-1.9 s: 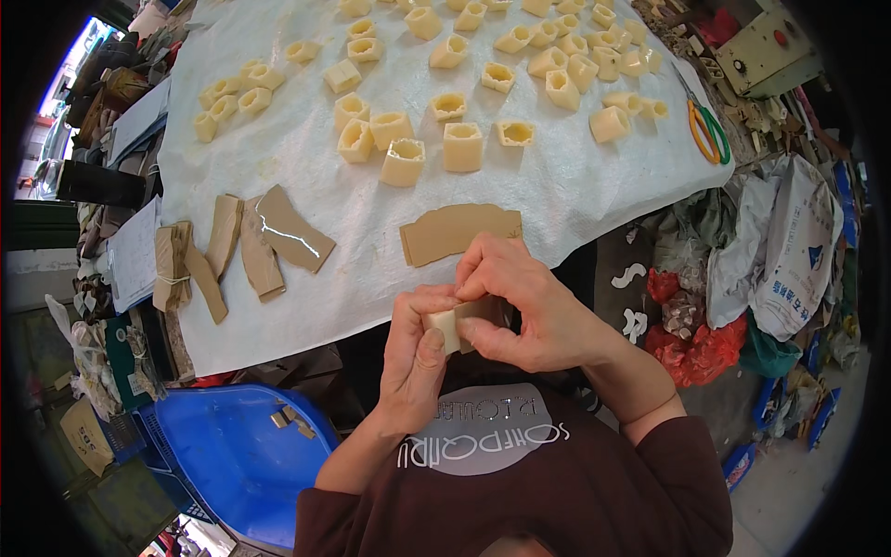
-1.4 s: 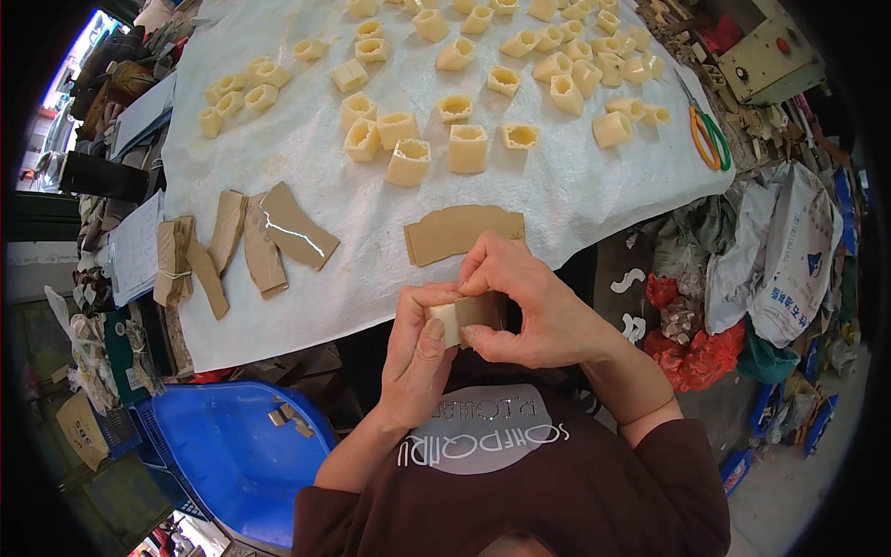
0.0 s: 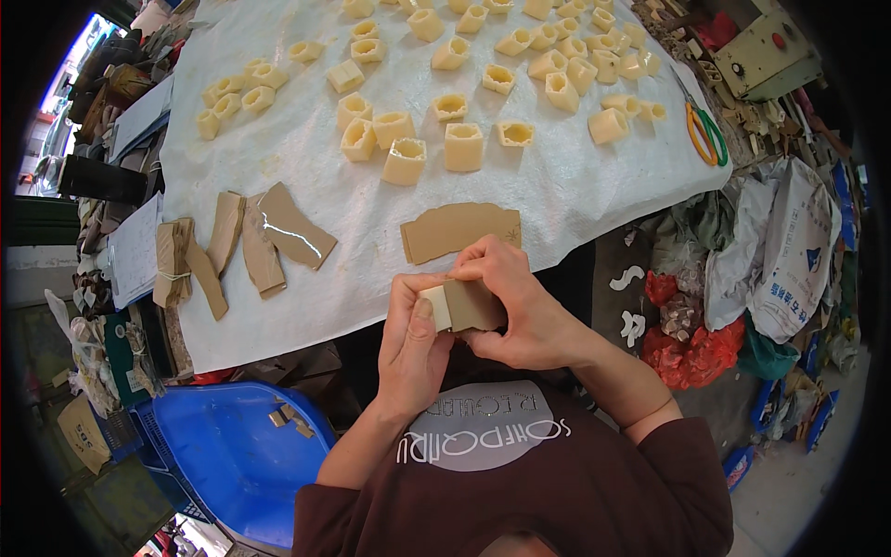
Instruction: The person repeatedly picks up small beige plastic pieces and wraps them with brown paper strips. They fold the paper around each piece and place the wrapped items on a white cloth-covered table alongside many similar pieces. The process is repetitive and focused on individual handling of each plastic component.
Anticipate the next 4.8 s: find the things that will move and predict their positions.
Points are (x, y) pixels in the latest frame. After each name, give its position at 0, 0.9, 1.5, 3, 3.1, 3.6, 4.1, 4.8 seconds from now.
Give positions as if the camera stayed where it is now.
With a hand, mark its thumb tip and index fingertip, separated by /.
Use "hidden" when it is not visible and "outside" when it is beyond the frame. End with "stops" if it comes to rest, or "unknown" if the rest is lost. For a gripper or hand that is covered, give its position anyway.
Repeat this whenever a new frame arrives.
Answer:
beige hollow plastic block: (439, 308) (431, 302) (446, 333) (457, 300) (452, 296) (439, 280) (447, 303) (459, 304)
brown wrapping strip: (475, 305) (488, 287) (506, 287) (501, 272) (497, 274) (484, 303) (491, 289) (495, 286)
left hand: (419, 301)/(444, 286) (438, 323)/(420, 300) (452, 358)/(431, 338) (495, 348)/(442, 281) (498, 327)/(427, 260) (456, 304)/(428, 267) (468, 331)/(446, 282) (484, 335)/(458, 275)
right hand: (471, 335)/(453, 283) (451, 385)/(446, 339) (490, 304)/(485, 300) (484, 295)/(495, 276) (482, 293)/(494, 274) (482, 324)/(495, 313) (499, 294)/(501, 289) (490, 302)/(506, 286)

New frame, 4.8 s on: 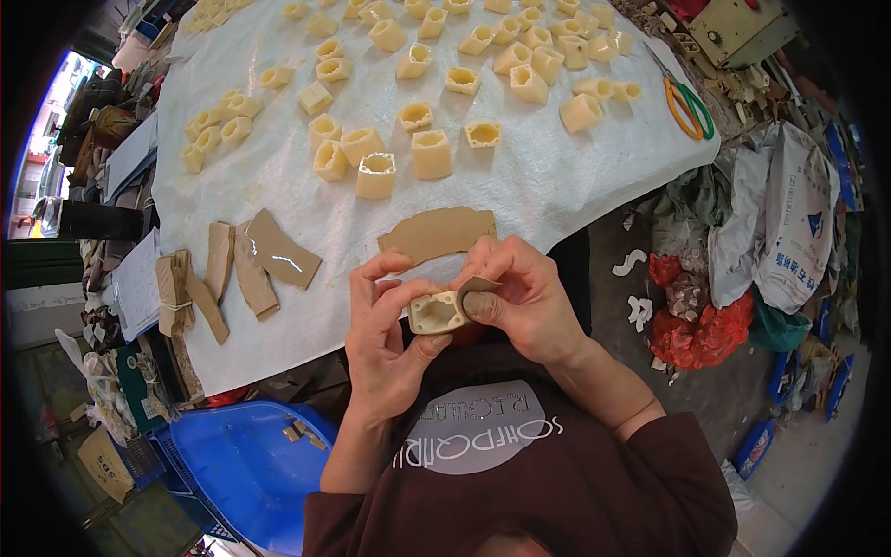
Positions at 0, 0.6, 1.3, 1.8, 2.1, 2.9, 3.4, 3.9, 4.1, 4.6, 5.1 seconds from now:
beige hollow plastic block: (436, 312) (435, 299) (443, 307) (447, 303) (445, 300) (445, 303) (446, 303) (452, 314) (453, 316) (448, 305) (450, 304)
brown wrapping strip: (469, 291) (460, 305) (444, 307) (447, 304) (445, 301) (445, 303) (446, 303) (452, 314) (453, 316) (448, 305) (450, 304)
left hand: (463, 340)/(433, 283) (465, 320)/(425, 268) (473, 325)/(443, 268) (475, 322)/(440, 278) (470, 317)/(438, 276) (456, 311)/(441, 275) (464, 314)/(436, 278) (474, 323)/(441, 290) (478, 324)/(438, 296) (473, 305)/(437, 293) (476, 303)/(437, 294)
right hand: (465, 307)/(480, 290) (467, 302)/(472, 288) (459, 335)/(480, 310) (471, 303)/(480, 300) (465, 315)/(476, 304) (452, 318)/(472, 302) (466, 292)/(478, 294) (478, 290)/(463, 260) (477, 290)/(465, 263) (472, 288)/(452, 272) (470, 290)/(459, 276)

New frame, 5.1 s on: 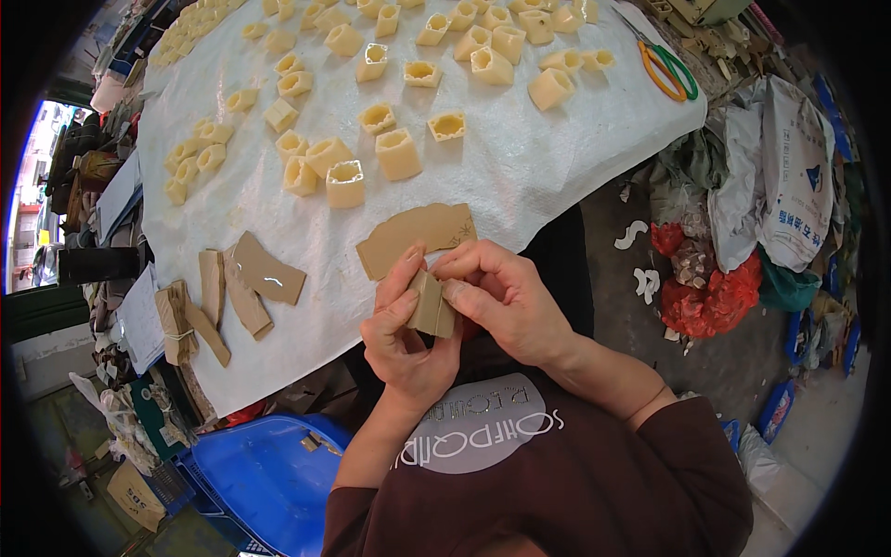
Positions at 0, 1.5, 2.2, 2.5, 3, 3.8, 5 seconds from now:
beige hollow plastic block: (432, 305) (434, 306) (416, 293) (420, 300) (409, 304) (428, 300) (420, 320)
brown wrapping strip: (432, 305) (434, 306) (407, 296) (416, 301) (409, 304) (420, 311) (422, 333)
left hand: (461, 300)/(414, 297) (462, 305)/(417, 301) (435, 321)/(395, 267) (440, 332)/(405, 270) (415, 335)/(406, 258) (429, 325)/(427, 252) (393, 302)/(421, 262)
right hand: (449, 289)/(437, 276) (448, 297)/(441, 285) (438, 311)/(418, 255) (442, 299)/(427, 272) (471, 271)/(426, 234) (427, 304)/(407, 287) (435, 339)/(412, 292)

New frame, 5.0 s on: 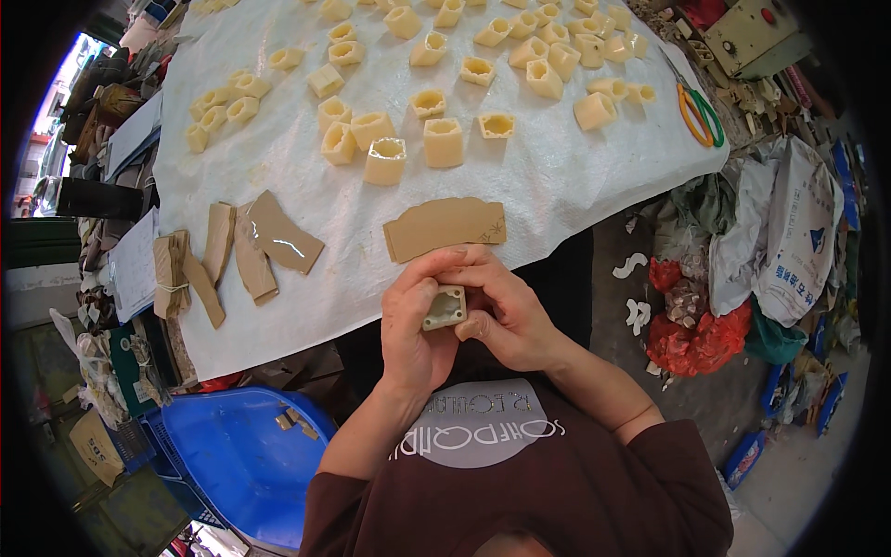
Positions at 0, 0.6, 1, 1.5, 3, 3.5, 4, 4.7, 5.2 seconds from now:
beige hollow plastic block: (443, 308) (446, 307) (444, 299) (430, 283) (440, 276) (439, 280) (437, 271) (482, 334) (474, 311)
brown wrapping strip: (443, 322) (448, 321) (446, 315) (428, 288) (440, 289) (439, 291) (437, 286) (477, 326) (467, 300)
left hand: (419, 285)/(453, 251) (398, 273)/(457, 251) (406, 277)/(453, 247) (401, 264)/(420, 219) (409, 271)/(440, 249) (422, 283)/(438, 249) (422, 277)/(432, 239) (468, 319)/(486, 274) (458, 300)/(485, 280)
right hand: (453, 330)/(439, 279) (452, 320)/(448, 289) (455, 321)/(459, 273) (446, 309)/(435, 260) (461, 284)/(454, 257) (456, 289)/(454, 259) (455, 289)/(451, 258) (472, 299)/(475, 314) (473, 281)/(452, 293)

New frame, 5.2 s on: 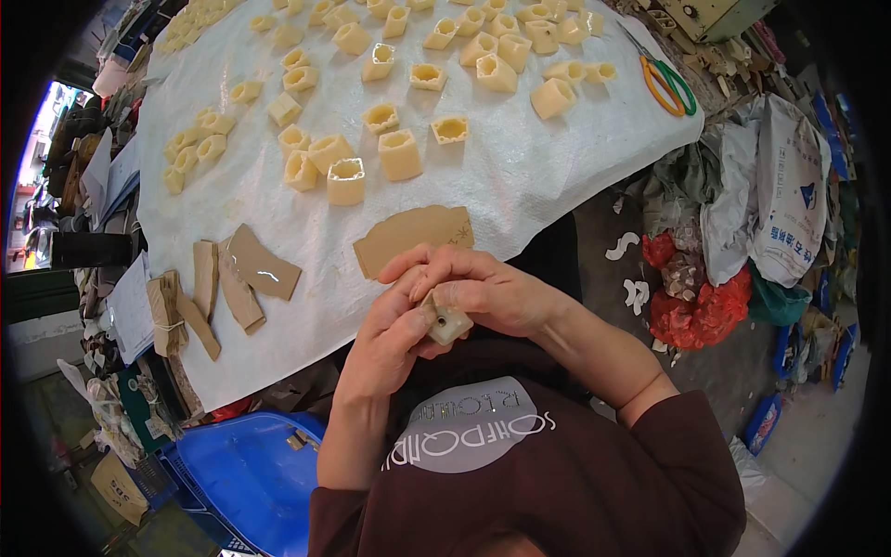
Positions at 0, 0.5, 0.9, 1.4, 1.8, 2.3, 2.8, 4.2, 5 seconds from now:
beige hollow plastic block: (445, 319) (440, 307) (435, 314) (431, 292) (415, 296) (250, 407) (293, 441) stops
brown wrapping strip: (437, 309) (432, 297) (433, 323) (432, 304) (417, 313) (253, 408) (293, 441) stops
brown wrapping strip: (411, 234) (411, 234) (411, 234) (411, 234) (411, 234) (411, 234) (382, 249) (381, 249) (572, 151)
left hand: (428, 311)/(455, 286) (395, 283)/(446, 269) (399, 275)/(439, 264) (390, 264)/(428, 248) (369, 274)/(410, 260) (241, 418)/(242, 405) (293, 434)/(291, 434) (369, 286)/(355, 261) (376, 235)/(360, 206)
right hand: (439, 290)/(420, 304) (443, 274)/(411, 286) (439, 298)/(404, 286) (445, 277)/(406, 254) (429, 280)/(393, 267) (414, 277)/(418, 260) (411, 262)/(411, 248) (408, 256)/(411, 246) (583, 146)/(590, 122)

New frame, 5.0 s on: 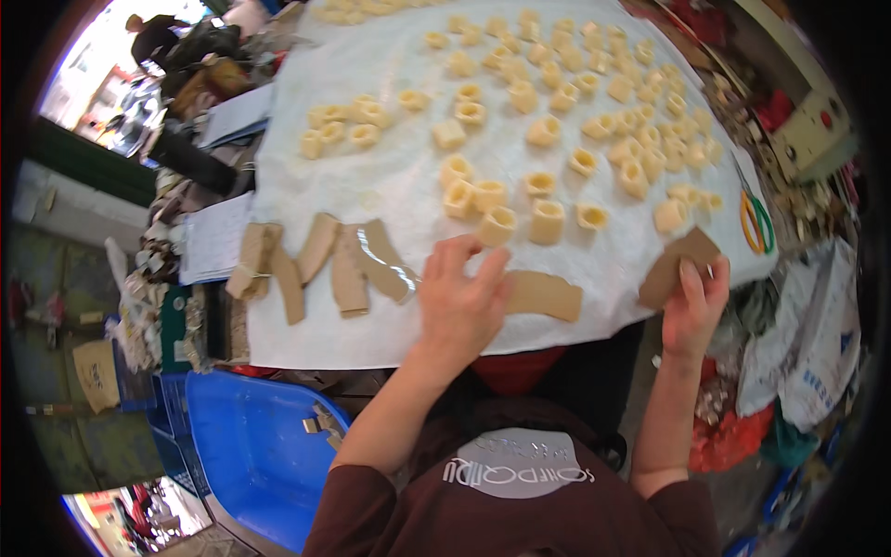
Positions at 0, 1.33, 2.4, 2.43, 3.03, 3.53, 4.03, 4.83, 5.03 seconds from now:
beige hollow plastic block: (496, 226) (480, 295) (510, 361) (510, 361) (519, 364) (525, 359) (518, 349) stops
brown wrapping strip: (678, 267) (586, 336) (543, 366) (543, 366) (538, 358) (547, 353) (547, 349) (567, 332) (574, 332)
left hand: (506, 278)/(509, 251) (455, 299)/(471, 254) (507, 386)/(523, 337) (507, 386)/(523, 338) (511, 389)/(532, 335) (523, 388)/(534, 337) (523, 378)/(528, 326) (529, 360)/(518, 333) (522, 366)/(509, 339)
right hand: (688, 267)/(698, 249) (578, 341)/(589, 321) (538, 369)/(552, 360) (538, 369)/(553, 360) (545, 363)/(555, 344) (548, 362)/(553, 341) (540, 374)/(541, 327) (522, 382)/(520, 334) (557, 363)/(552, 333)

